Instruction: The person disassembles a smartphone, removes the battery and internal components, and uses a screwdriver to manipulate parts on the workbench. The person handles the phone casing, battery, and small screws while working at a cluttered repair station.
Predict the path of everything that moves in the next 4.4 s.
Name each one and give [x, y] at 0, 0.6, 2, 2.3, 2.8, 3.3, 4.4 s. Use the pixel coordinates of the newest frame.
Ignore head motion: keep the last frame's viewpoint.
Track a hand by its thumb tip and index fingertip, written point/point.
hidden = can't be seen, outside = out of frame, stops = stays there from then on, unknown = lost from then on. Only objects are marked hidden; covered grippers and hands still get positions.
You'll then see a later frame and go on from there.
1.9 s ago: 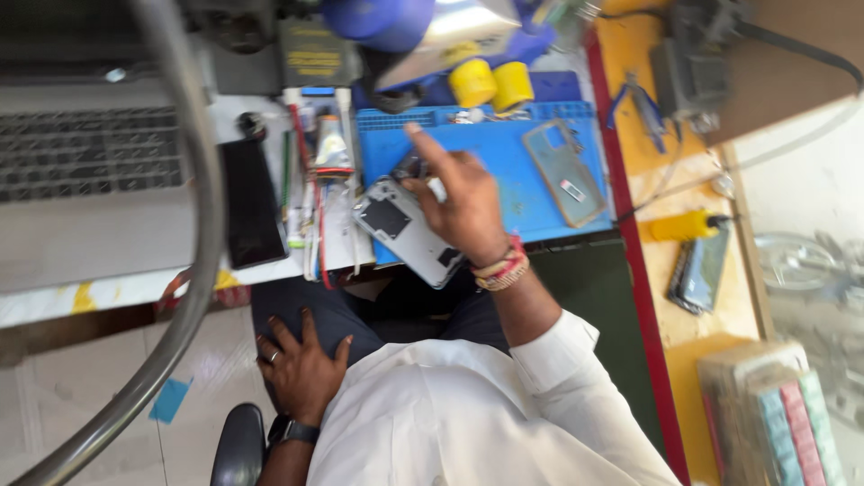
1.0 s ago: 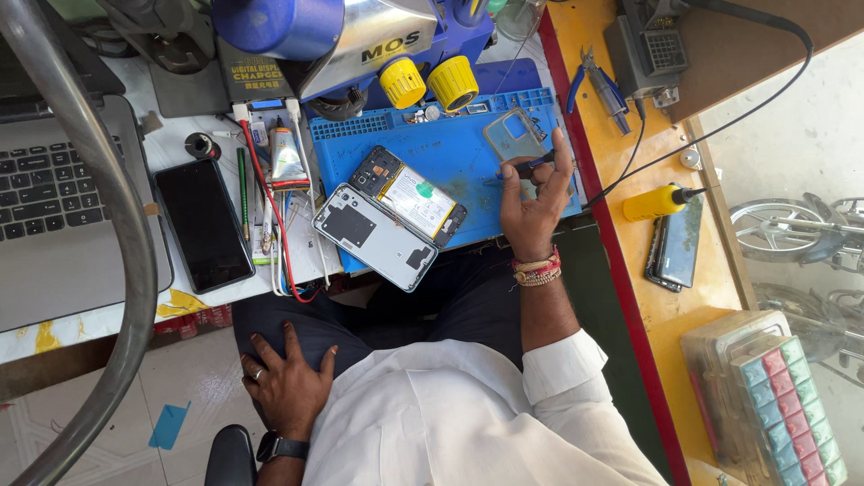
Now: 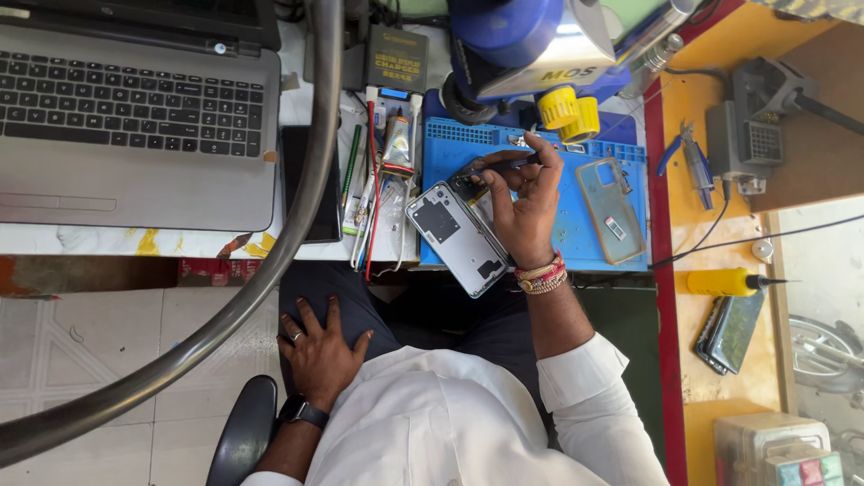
right hand: [488, 173]/[524, 136] [479, 176]/[515, 138] [449, 169]/[471, 120] [455, 160]/[466, 121] [460, 162]/[460, 118] [472, 155]/[483, 108] [458, 160]/[476, 114]

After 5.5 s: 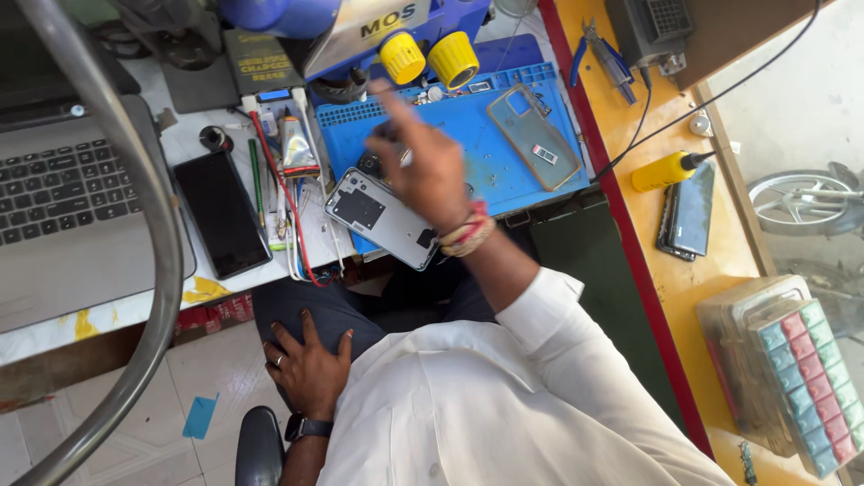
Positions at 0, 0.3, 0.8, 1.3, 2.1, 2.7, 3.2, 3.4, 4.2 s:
small black screwdriver: hidden [530, 124] [531, 139] [529, 140] [426, 118] stops
right hand: [371, 144]/[380, 87] [507, 127]/[570, 84] [509, 139]/[562, 101] [505, 139]/[563, 102] [408, 129]/[434, 94] stops

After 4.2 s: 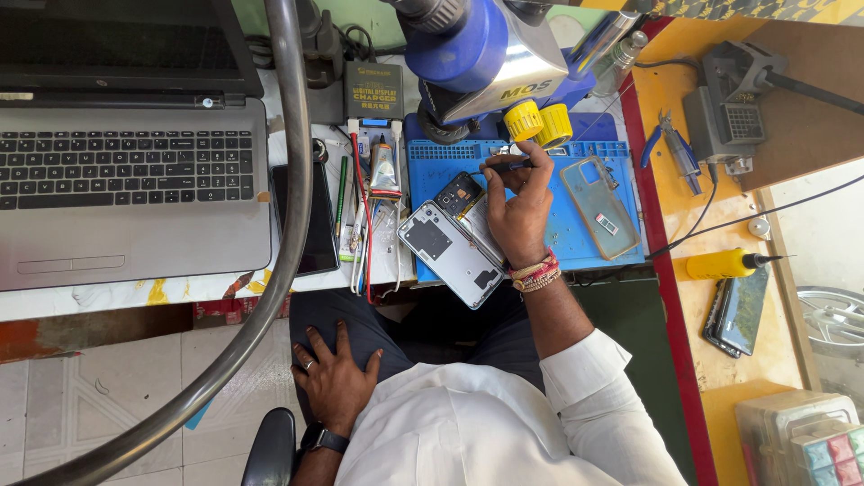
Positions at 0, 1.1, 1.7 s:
small black screwdriver: [512, 165] [480, 157] [475, 161]
right hand: [489, 173]/[522, 146] [480, 147]/[493, 112] [479, 148]/[487, 114]

